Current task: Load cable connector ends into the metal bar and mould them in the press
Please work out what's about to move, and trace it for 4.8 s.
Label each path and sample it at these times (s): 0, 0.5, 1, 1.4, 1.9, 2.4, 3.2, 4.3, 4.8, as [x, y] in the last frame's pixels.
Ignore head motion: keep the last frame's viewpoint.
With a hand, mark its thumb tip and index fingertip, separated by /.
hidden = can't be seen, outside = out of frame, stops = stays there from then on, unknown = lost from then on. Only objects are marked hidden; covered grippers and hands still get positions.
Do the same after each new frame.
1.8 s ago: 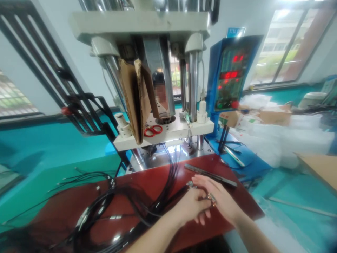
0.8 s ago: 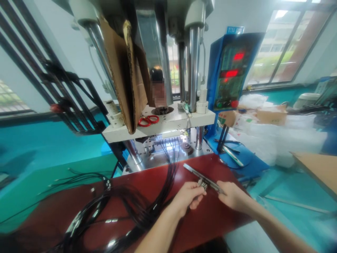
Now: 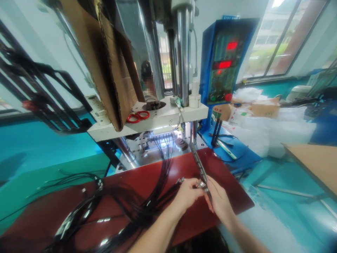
long metal bar: [202, 171] [205, 169] [196, 167] [199, 170] [194, 168] [196, 168] [195, 169] [189, 169] [188, 170]
black cable bundle with connectors: [142, 220] [142, 220] [139, 222] [134, 226] [134, 225] [132, 227] [131, 227] [130, 229] [128, 231]
left hand: [205, 192]/[203, 191] [202, 181]/[197, 182] [204, 182]/[198, 185] [200, 180]/[197, 182] [199, 182]/[196, 185] [193, 175]/[189, 177] [196, 177]/[192, 183] [189, 170]/[188, 175] [182, 167]/[180, 174]
right hand: [207, 180]/[201, 178] [211, 179]/[207, 173] [204, 182]/[201, 173] [207, 180]/[203, 174] [204, 182]/[200, 175] [205, 181]/[202, 174] [206, 183]/[201, 176] [202, 183]/[199, 176] [201, 183]/[198, 176]

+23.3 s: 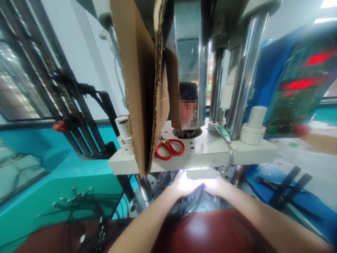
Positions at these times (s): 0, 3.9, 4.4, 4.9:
black cable bundle with connectors: [176, 211] [124, 231] stops

